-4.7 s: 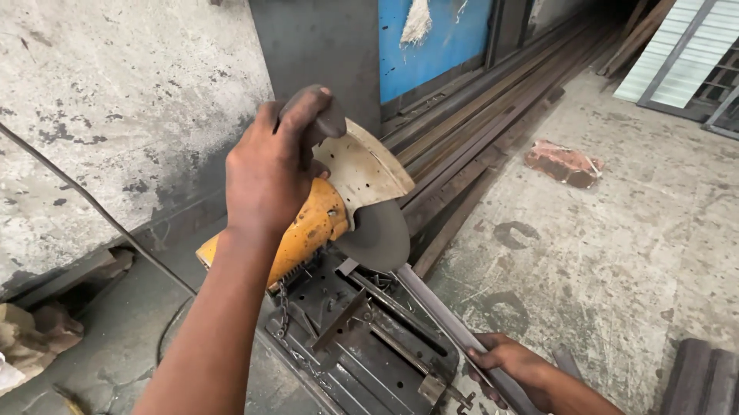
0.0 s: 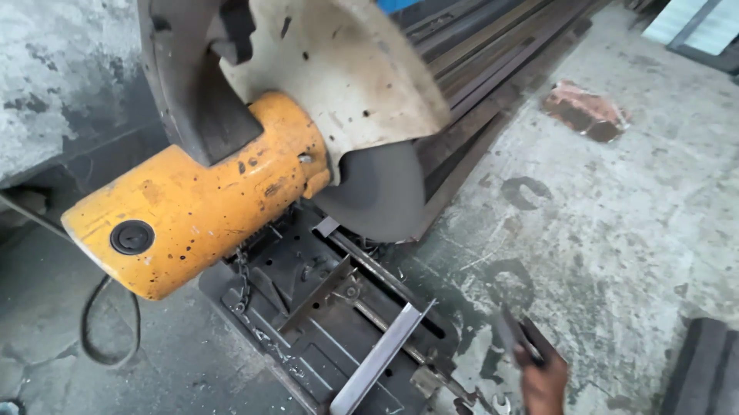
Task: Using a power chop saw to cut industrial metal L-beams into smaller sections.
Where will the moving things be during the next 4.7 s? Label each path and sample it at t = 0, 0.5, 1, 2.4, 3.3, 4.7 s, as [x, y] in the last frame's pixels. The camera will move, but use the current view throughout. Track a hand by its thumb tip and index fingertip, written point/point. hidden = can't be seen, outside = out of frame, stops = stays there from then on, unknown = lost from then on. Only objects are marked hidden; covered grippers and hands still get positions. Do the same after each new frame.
long steel L-beam: hidden hidden hidden [385, 360] [413, 347] hidden
short steel L-beam piece: [516, 334] hidden hidden outside [483, 314] [458, 328]

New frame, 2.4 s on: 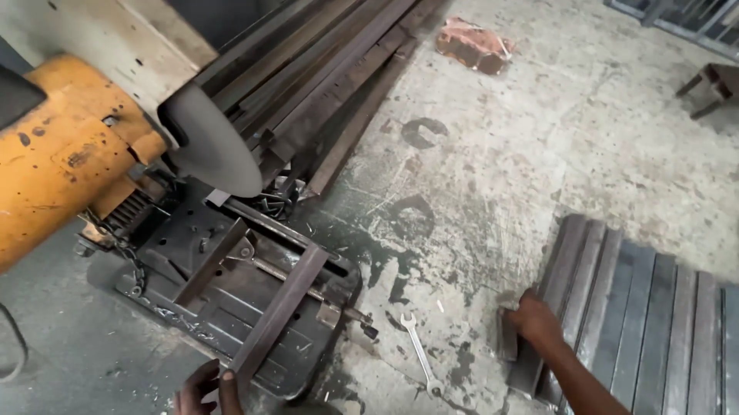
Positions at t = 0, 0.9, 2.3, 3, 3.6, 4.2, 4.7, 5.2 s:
long steel L-beam: [275, 317] [297, 299] hidden [273, 343] [274, 340] [281, 332] [278, 333] [276, 338]
short steel L-beam piece: [508, 334] [348, 254] [322, 271] [327, 274] [318, 268] [320, 273] [315, 272] [314, 264]
small white chalk stick: [440, 307] [440, 307] [440, 307] [430, 305] [326, 278] [355, 278] [329, 274] [325, 281]
left hand: [230, 372]/[212, 365] [273, 335]/[267, 307] [277, 304]/[324, 256] [281, 313]/[325, 258] [288, 325]/[324, 259] [285, 329]/[323, 261] [282, 325]/[321, 259] [287, 329]/[321, 261]
right hand: [504, 310]/[517, 306] [357, 265]/[355, 244] [361, 291]/[352, 280] [431, 309]/[431, 302] [331, 290]/[328, 275] [337, 286]/[336, 272] [330, 288]/[327, 278] [331, 289]/[325, 274]

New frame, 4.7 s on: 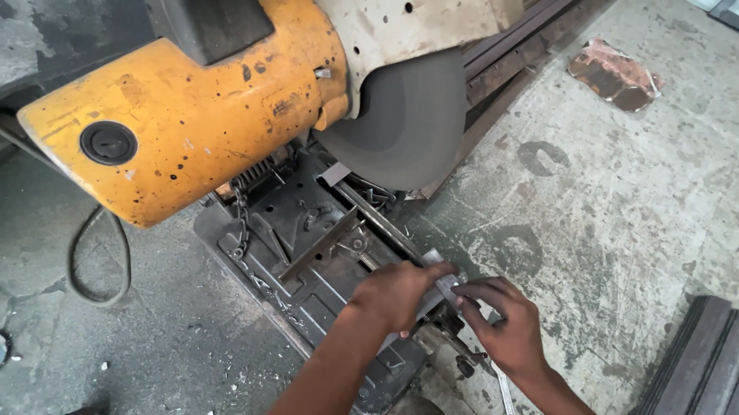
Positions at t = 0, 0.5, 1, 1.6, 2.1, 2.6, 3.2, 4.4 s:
small white chalk stick: [456, 286] [447, 292] hidden hidden [533, 330] [528, 341] [522, 358] hidden
right hand: [459, 303]/[458, 291] [455, 304]/[451, 284] [450, 303]/[445, 289] [482, 314]/[470, 316] [534, 323]/[531, 314] [453, 296]/[457, 277] [449, 293]/[455, 281] [445, 298]/[450, 278]

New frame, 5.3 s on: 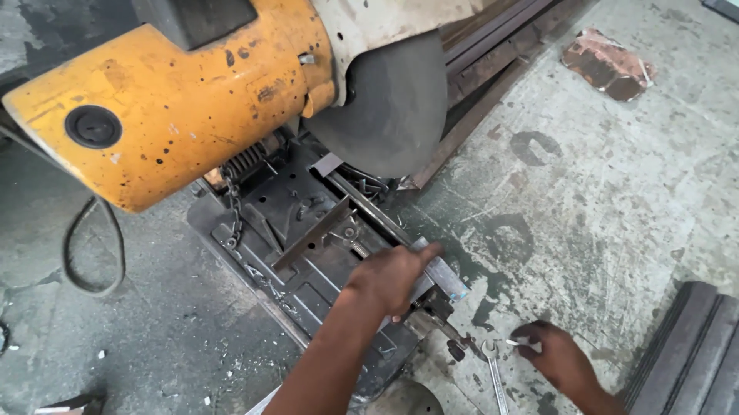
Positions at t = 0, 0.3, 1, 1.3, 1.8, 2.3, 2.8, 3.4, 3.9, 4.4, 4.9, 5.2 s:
long steel L-beam: [385, 323] [384, 324] [385, 323] [385, 323] [296, 381] [295, 381] [299, 381] [299, 379] [297, 379] [297, 386] [289, 389] [291, 386]
short steel L-beam piece: [442, 273] [444, 274] [440, 271] [441, 269] [436, 267] [426, 258] hidden hidden [440, 273] [444, 280] [434, 271] [442, 278]
small white chalk stick: [513, 342] [535, 340] [499, 316] [480, 304] [441, 278] [421, 273] hidden hidden [453, 305] [468, 282] [437, 292] [449, 279]
right hand: [518, 346]/[516, 331] [515, 338]/[519, 331] [464, 343]/[442, 285] [464, 343]/[434, 275] [453, 286]/[450, 269] [437, 279]/[435, 261] [445, 285]/[429, 271] [443, 287]/[435, 272] [467, 310]/[454, 299] [472, 286]/[466, 276] [446, 296]/[442, 280] [456, 281]/[454, 271]

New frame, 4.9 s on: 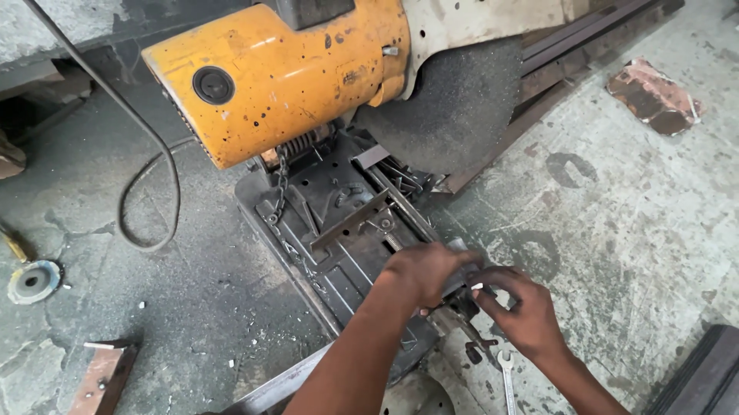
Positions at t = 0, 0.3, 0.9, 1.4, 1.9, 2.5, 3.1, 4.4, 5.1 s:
long steel L-beam: [318, 362] [320, 359] [314, 362] [407, 320] [404, 319] [404, 313] [407, 318] [382, 297] [382, 293]
short steel L-beam piece: [469, 270] [476, 278] [483, 269] [498, 258] [477, 262] [472, 264] [472, 270] [440, 242] [428, 230]
small white chalk stick: [477, 287] [490, 276] [490, 270] [513, 242] [454, 204] [500, 264] [490, 276] [463, 252] [433, 247]
left hand: [423, 303]/[480, 260] [423, 306]/[483, 258] [419, 302]/[475, 229] [423, 310]/[469, 252] [421, 302]/[484, 253] [421, 305]/[478, 256] [420, 308]/[476, 254] [403, 278]/[445, 227] [401, 277]/[440, 223]
right hand: [478, 296]/[475, 280] [489, 283]/[488, 273] [499, 273]/[489, 267] [510, 244]/[500, 239] [461, 192]/[455, 193] [503, 252]/[495, 249] [489, 278]/[486, 272] [460, 258]/[459, 250] [435, 258]/[431, 240]

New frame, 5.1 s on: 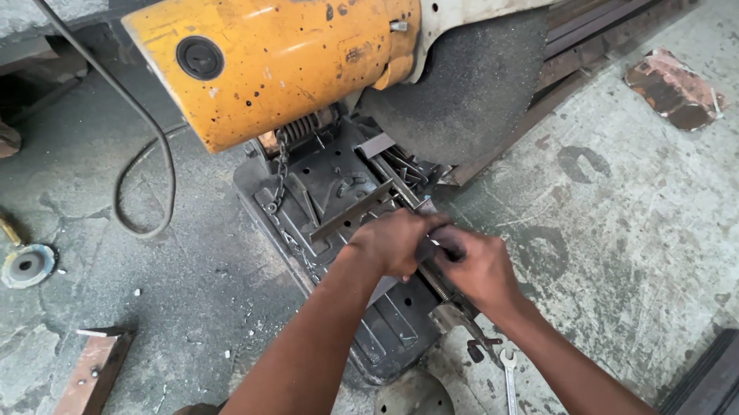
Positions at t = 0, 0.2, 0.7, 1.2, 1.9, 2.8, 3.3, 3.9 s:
long steel L-beam: [381, 288] [380, 288] [380, 286] [381, 286] [365, 289] [337, 297] [337, 296] [329, 318]
short steel L-beam piece: [432, 225] [428, 225] [427, 221] [438, 235] [465, 233] [574, 338] [573, 330] hidden
small white chalk stick: [435, 242] [445, 245] [469, 250] [492, 256] hidden hidden hidden hidden
left hand: [401, 272]/[444, 217] [400, 273]/[444, 215] [402, 271]/[444, 215] [401, 271]/[447, 220] [392, 274]/[424, 200] [318, 347]/[292, 309] [308, 346]/[288, 313] [295, 354]/[289, 321]
right hand: [437, 254]/[434, 235] [431, 253]/[431, 238] [430, 252]/[428, 244] [496, 266]/[490, 251] [480, 257]/[482, 246] [568, 353]/[575, 337] [470, 255]/[476, 240] [331, 246]/[329, 195]

